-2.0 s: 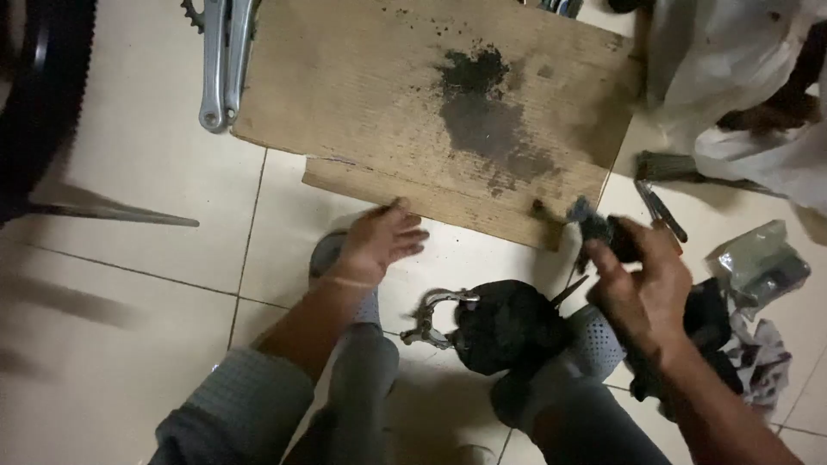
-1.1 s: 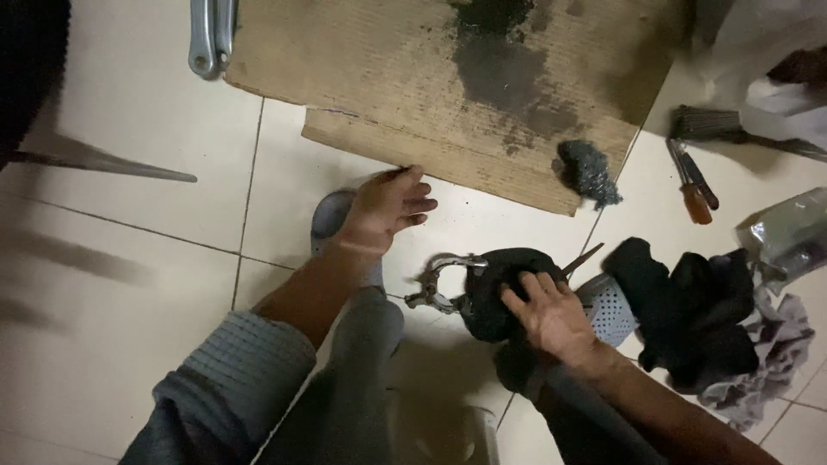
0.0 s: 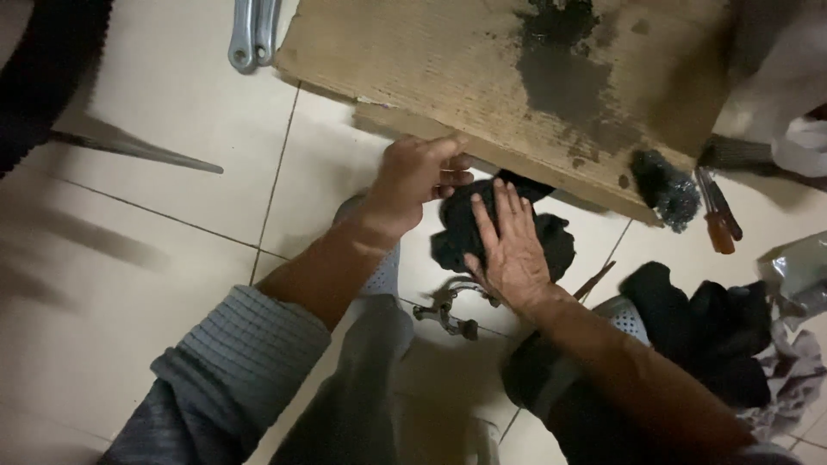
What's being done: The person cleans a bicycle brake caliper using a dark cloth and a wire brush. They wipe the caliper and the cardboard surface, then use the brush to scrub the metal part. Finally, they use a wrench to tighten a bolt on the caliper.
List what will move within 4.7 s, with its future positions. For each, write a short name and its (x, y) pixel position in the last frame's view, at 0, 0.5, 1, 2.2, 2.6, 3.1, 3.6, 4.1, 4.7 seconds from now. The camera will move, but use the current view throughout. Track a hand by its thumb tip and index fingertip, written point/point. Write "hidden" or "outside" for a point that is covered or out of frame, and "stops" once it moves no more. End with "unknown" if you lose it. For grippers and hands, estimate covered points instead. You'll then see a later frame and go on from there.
black cloth rag: (501, 230) (428, 188) (406, 185) (403, 214) (401, 228) (430, 227) (314, 177) (269, 136) (353, 236)
left hand: (461, 139)/(462, 149) (457, 144)/(461, 155) (453, 149)/(454, 171) (312, 167)/(336, 154) (312, 172)/(330, 149) (395, 192)/(450, 218) (345, 199)/(324, 175) (324, 168)/(279, 137) (376, 182)/(382, 169)
right hand: (468, 256)/(474, 197) (375, 202)/(400, 189) (366, 225)/(388, 217) (385, 253)/(350, 205) (425, 258)/(391, 210) (462, 217)/(464, 213) (423, 296)/(417, 243) (598, 340)/(600, 298) (449, 283)/(486, 165)

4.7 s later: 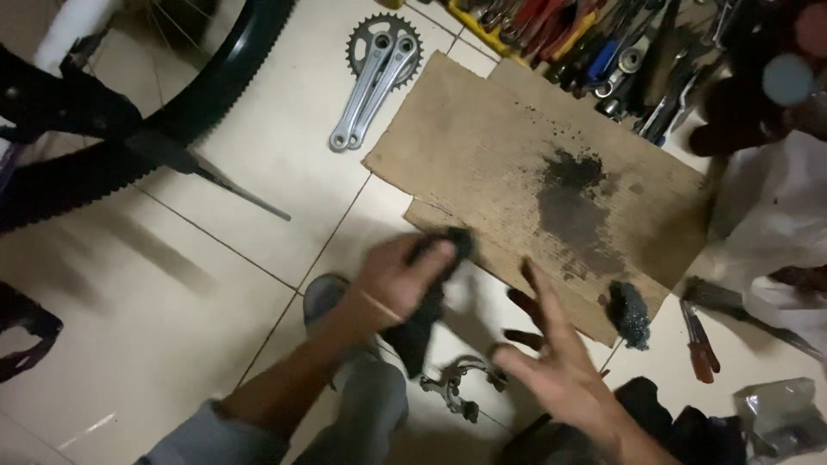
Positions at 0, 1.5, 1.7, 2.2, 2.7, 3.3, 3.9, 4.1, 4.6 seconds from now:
black cloth rag: (426, 294) (476, 307) (462, 283) (509, 272) (548, 223) (481, 214) (440, 177) (542, 168) (570, 223)
left hand: (446, 258)/(450, 250) (460, 255)/(457, 273) (440, 252)/(444, 278) (459, 248)/(454, 255) (459, 246)/(459, 252) (456, 247)/(457, 251) (448, 253)/(450, 254) (454, 245)/(453, 249) (456, 242)/(454, 249)
right hand: (495, 346)/(527, 263) (475, 339)/(464, 295) (450, 309)/(435, 283) (506, 287)/(518, 240) (533, 249)/(551, 214) (484, 226)/(506, 186) (447, 195)/(461, 162) (531, 180)/(564, 164) (565, 236)/(589, 204)

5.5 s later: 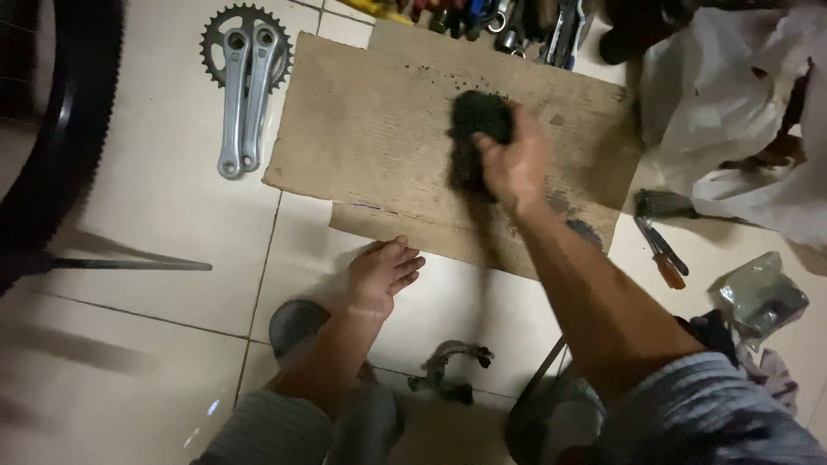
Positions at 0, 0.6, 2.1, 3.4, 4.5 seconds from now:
black cloth rag: (482, 132) (462, 114) (487, 235) (572, 298) (554, 263)
steel wool scourer: (584, 234) (584, 234) (584, 234) (576, 246) (411, 197)
left hand: (403, 237)/(407, 247) (402, 237)/(405, 248) (392, 235)/(395, 243) (433, 243)/(437, 256) (433, 202)/(411, 165)
right hand: (476, 137)/(501, 110) (452, 127)/(489, 101) (503, 239)/(497, 202) (563, 274)/(579, 237) (559, 250)/(556, 222)

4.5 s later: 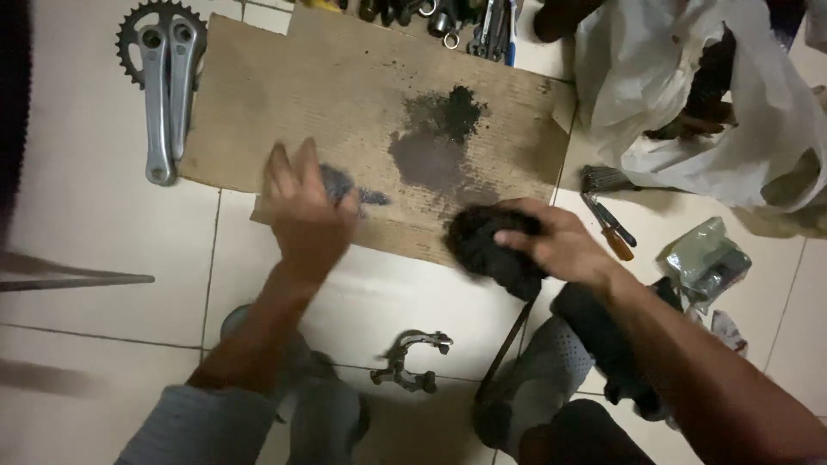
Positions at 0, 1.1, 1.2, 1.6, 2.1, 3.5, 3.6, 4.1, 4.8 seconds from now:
black cloth rag: (495, 245) (517, 151) (503, 149) (508, 132) (514, 123) (447, 189) (432, 225) (381, 186) (401, 203)
left hand: (369, 192)/(343, 156) (389, 255)/(408, 233) (388, 255)/(406, 233) (386, 253)/(406, 233) (391, 250)/(407, 233) (397, 184)/(422, 184) (388, 190)/(406, 205) (329, 172)/(401, 155) (407, 210)/(397, 187)
right hand: (497, 232)/(496, 204) (515, 161)/(551, 115) (494, 172)/(524, 122) (499, 152)/(529, 88) (501, 160)/(519, 89) (513, 188)/(511, 153) (465, 251)/(464, 206) (483, 280)/(514, 128) (473, 365)/(518, 158)

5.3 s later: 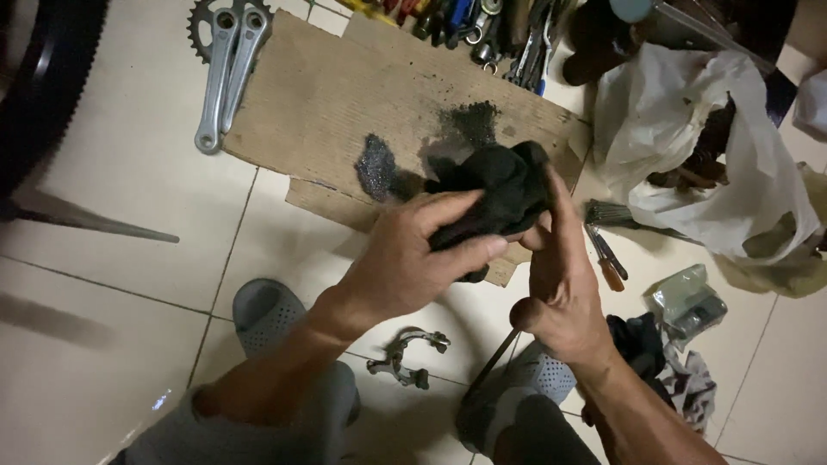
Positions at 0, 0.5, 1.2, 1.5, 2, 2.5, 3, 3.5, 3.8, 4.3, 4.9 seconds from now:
black cloth rag: (491, 196) (458, 208) (465, 248) (481, 249) (538, 218) (541, 230) (548, 211) (554, 181) (482, 234) (490, 211) (468, 240)
left hand: (499, 242)/(506, 213) (483, 258)/(487, 225) (482, 233)/(470, 221) (460, 221)/(476, 228) (499, 245)/(527, 251) (488, 275)/(503, 238) (474, 239)/(522, 241) (417, 185)/(506, 204) (412, 164)/(493, 184) (468, 197)/(512, 213) (455, 213)/(476, 216)
right hand: (513, 309)/(547, 168) (501, 283)/(514, 186) (494, 273)/(512, 204) (499, 258)/(499, 212) (548, 213)/(554, 190) (534, 220)/(553, 191) (516, 213)/(539, 182) (545, 179)/(562, 164) (514, 263)/(545, 185) (476, 243)/(491, 218) (469, 275)/(477, 220)

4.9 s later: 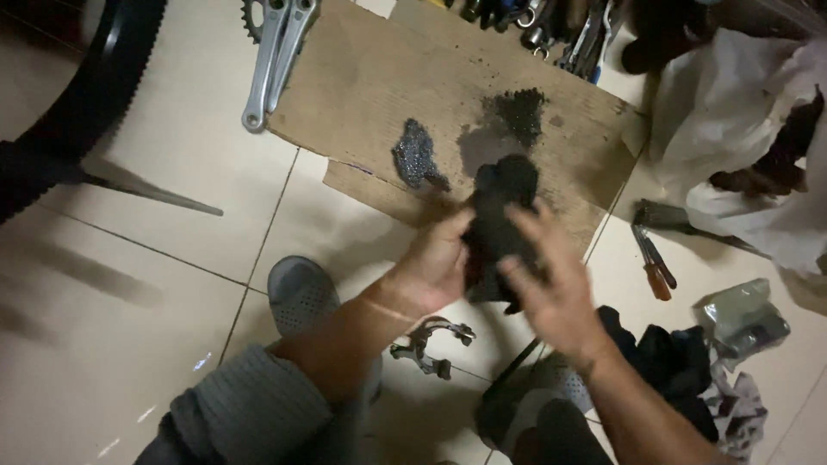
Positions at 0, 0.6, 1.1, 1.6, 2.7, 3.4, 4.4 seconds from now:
black cloth rag: (501, 230) (551, 221) (575, 224) (520, 244) (608, 291) (570, 282) (643, 328)
left hand: (489, 202)/(511, 206) (508, 221)/(514, 210) (425, 185)/(506, 198) (490, 190)/(523, 208) (437, 193)/(522, 220) (475, 230)/(498, 254) (491, 296)/(473, 302)
right hand: (499, 266)/(512, 210) (540, 226)/(575, 191) (589, 219)/(610, 195) (483, 286)/(543, 211) (649, 278)/(640, 277) (560, 310)/(593, 271) (704, 358)/(719, 318)

